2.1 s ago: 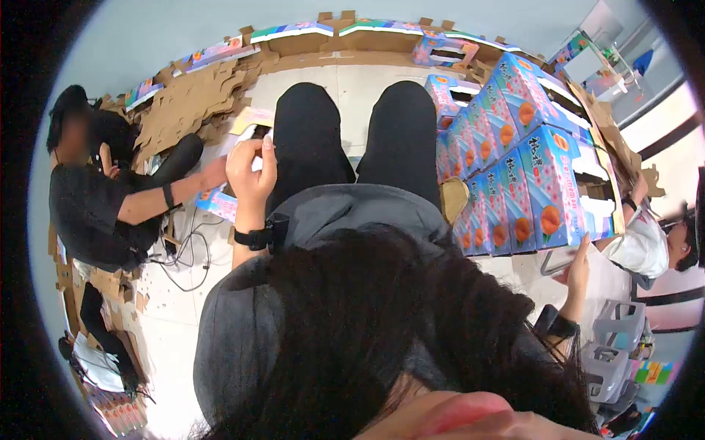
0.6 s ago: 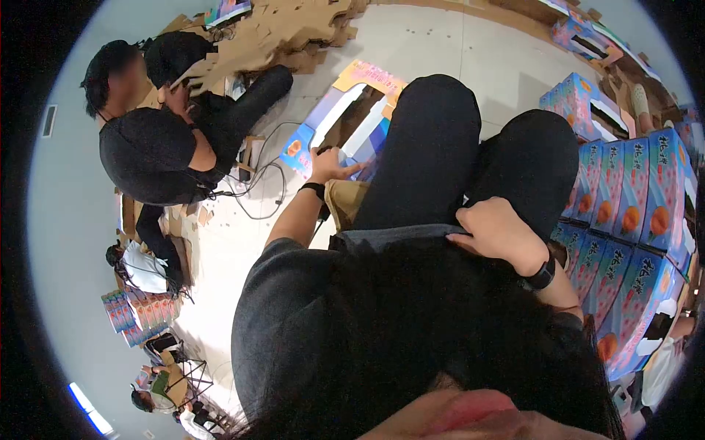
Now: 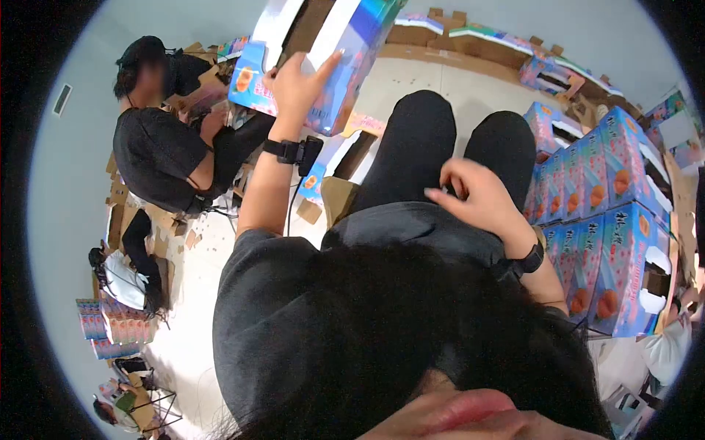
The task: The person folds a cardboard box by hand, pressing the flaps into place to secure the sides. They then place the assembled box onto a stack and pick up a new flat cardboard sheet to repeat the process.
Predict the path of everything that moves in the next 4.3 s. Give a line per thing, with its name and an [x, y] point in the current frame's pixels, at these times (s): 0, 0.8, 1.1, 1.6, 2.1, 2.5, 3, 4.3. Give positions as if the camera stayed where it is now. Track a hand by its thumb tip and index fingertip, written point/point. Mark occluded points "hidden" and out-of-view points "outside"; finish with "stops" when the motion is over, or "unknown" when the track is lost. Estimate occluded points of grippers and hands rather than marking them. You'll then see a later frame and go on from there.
blue peach-print cardboard box: [314, 49] [528, 57] [540, 83] [508, 98] [512, 104] [528, 113] [542, 138] [533, 102]
left hand: [342, 59]/[309, 61] [457, 130]/[443, 81] [402, 151]/[351, 72] [410, 173]/[401, 118] [393, 190]/[382, 101] [364, 174]/[366, 57] [372, 155]/[385, 73] [424, 144]/[421, 122]
right hand: [434, 198]/[446, 182] [513, 165]/[542, 120] [549, 192]/[564, 147] [523, 194]/[532, 160] [520, 212]/[528, 165] [555, 228]/[573, 179] [612, 249]/[620, 188] [496, 206]/[494, 153]

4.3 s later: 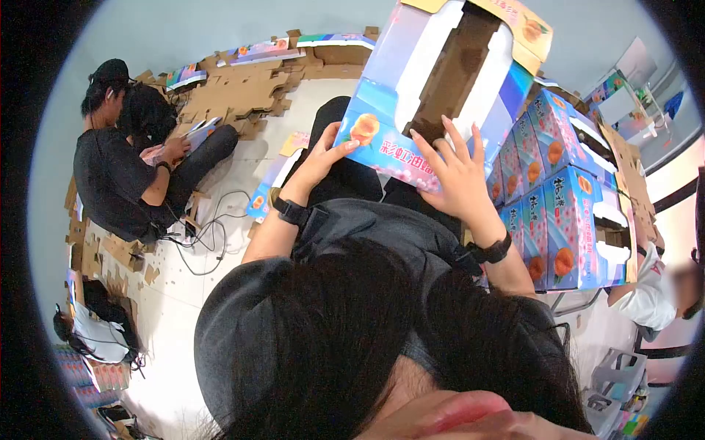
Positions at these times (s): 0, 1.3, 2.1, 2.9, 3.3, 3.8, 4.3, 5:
blue peach-print cardboard box: [446, 88] [441, 97] [585, 142] [589, 247] [582, 236] [587, 231] stops
left hand: [355, 141]/[353, 125] [331, 129]/[352, 122] [316, 122]/[352, 123] [323, 121]/[352, 125] [324, 123]/[350, 126] [323, 124]/[349, 126] [325, 124]/[350, 127] [346, 156]/[355, 160]
right hand: [428, 186]/[416, 136] [422, 172]/[432, 126] [550, 207]/[600, 174] [579, 254]/[600, 238] [568, 240]/[592, 226] [508, 234]/[511, 214] [511, 203]/[513, 201] [456, 143]/[466, 142]

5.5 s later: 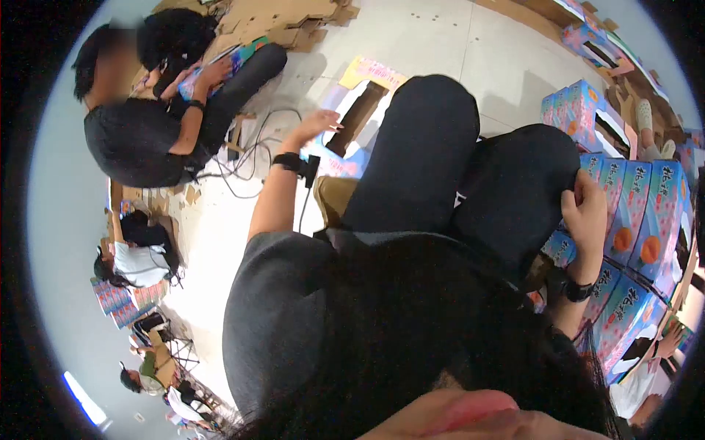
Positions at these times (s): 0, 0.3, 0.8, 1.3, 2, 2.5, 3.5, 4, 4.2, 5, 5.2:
blue peach-print cardboard box: [352, 119] [357, 117] [351, 111] [331, 63] [550, 149] [528, 133] [630, 207] [620, 171] [609, 145] hidden [697, 226]
left hand: [338, 117]/[339, 117] [367, 158]/[347, 122] [359, 136]/[335, 121] [330, 110]/[296, 111] [469, 221]/[439, 206] [401, 270]/[253, 355] [449, 279]/[462, 217] [454, 271]/[464, 209] [440, 253]/[447, 187] [397, 180]/[399, 173] [387, 180]/[391, 176]
right hand: [571, 190]/[581, 194] [570, 189]/[579, 193] [569, 188]/[578, 193] [572, 192]/[579, 199] [584, 258]/[622, 257] [585, 209]/[587, 225] [668, 306]/[673, 316] [498, 288]/[531, 278] [502, 277]/[531, 267] unknown

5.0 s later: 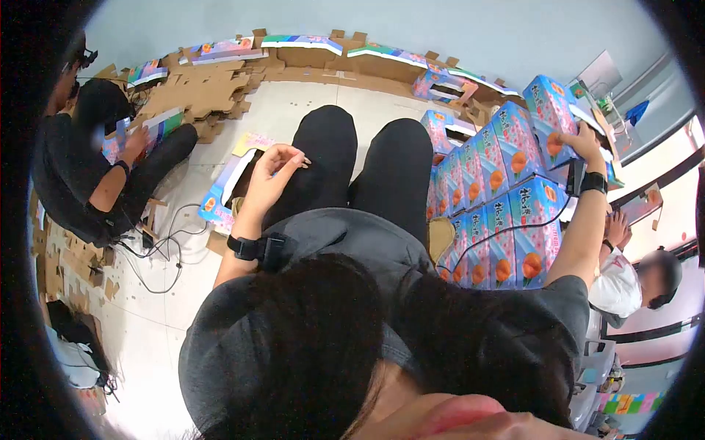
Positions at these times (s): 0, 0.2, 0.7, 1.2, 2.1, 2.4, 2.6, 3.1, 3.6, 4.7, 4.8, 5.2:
blue peach-print cardboard box: [567, 123] [555, 129] [541, 121] [545, 133] stops
blue peach-print cardboard box: [231, 185] [231, 185] [231, 185] [231, 185] [249, 159] [261, 124] [255, 104] [369, 123] [376, 142] [404, 143] [483, 158] [631, 230]
left hand: [298, 159]/[299, 156] [292, 157]/[295, 157] [270, 152]/[272, 149] [210, 178]/[208, 177] [255, 214]/[238, 184] [238, 144]/[225, 146] [247, 125]/[224, 115] [375, 200]/[329, 164] [306, 152]/[246, 106] [196, 152]/[247, 135] [216, 149]/[265, 135] [231, 145]/[265, 136]
right hand: [559, 137]/[578, 122] [551, 139]/[562, 129] [541, 126]/[560, 103] [375, 141]/[381, 128] [398, 126]/[396, 119] [397, 125]/[399, 111] [372, 130]/[371, 96] [393, 174]/[369, 160] [436, 178]/[441, 167] [512, 216]/[537, 198] [558, 230]/[594, 222] [617, 303]/[651, 318]

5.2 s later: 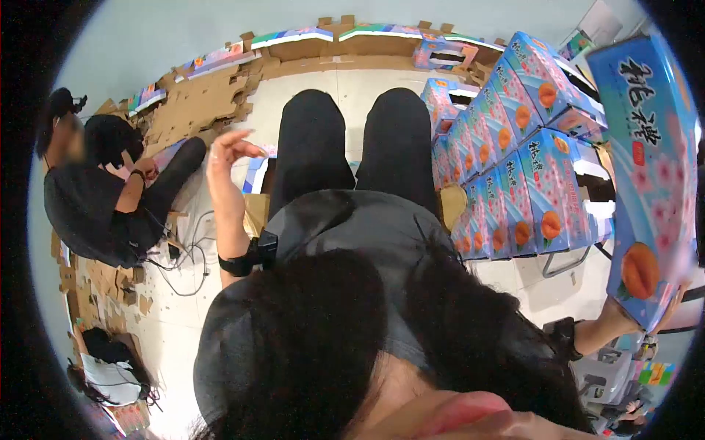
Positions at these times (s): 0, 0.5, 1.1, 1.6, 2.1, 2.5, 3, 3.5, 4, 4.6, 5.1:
blue peach-print cardboard box: [650, 176] [608, 183] [595, 177] [589, 176] stops
blue peach-print cardboard box: hidden hidden hidden [260, 170] [260, 170] [260, 170] [260, 170] [260, 170] [261, 165] [264, 143] [252, 88]
left hand: [214, 146]/[247, 132] [233, 145]/[262, 145] [253, 150]/[273, 157] [262, 168]/[257, 141] [227, 175]/[211, 137] [227, 178]/[223, 147] [243, 213]/[236, 208] [274, 216]/[258, 187] [279, 214]/[253, 190] [275, 174]/[251, 167] [252, 140]/[225, 127]
right hand: [642, 263]/[680, 282] [604, 243]/[646, 236] [593, 232]/[628, 216] [478, 185]/[496, 161] [383, 114]/[383, 84] [383, 127]/[384, 103] [392, 110]/[391, 91] [387, 105]/[385, 89] [386, 103]/[384, 88] [390, 105]/[386, 89] [393, 106]/[391, 89]

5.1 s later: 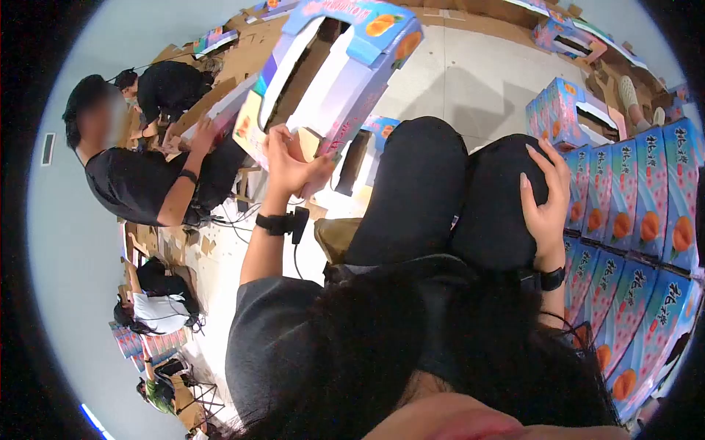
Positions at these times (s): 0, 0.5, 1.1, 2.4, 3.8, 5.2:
blue peach-print cardboard box: [325, 88] [421, 150] [486, 207] [487, 310] [393, 380] [575, 194]
left hand: [328, 155]/[290, 135] [375, 240]/[315, 211] [428, 284]/[422, 231] [432, 334]/[439, 323] [387, 373]/[413, 358] [393, 308]/[341, 223]
right hand: [528, 176]/[533, 151] [552, 316]/[560, 337] [517, 242]/[537, 237] [576, 371]/[618, 373] [503, 420]/[530, 436] [565, 271]/[591, 235]

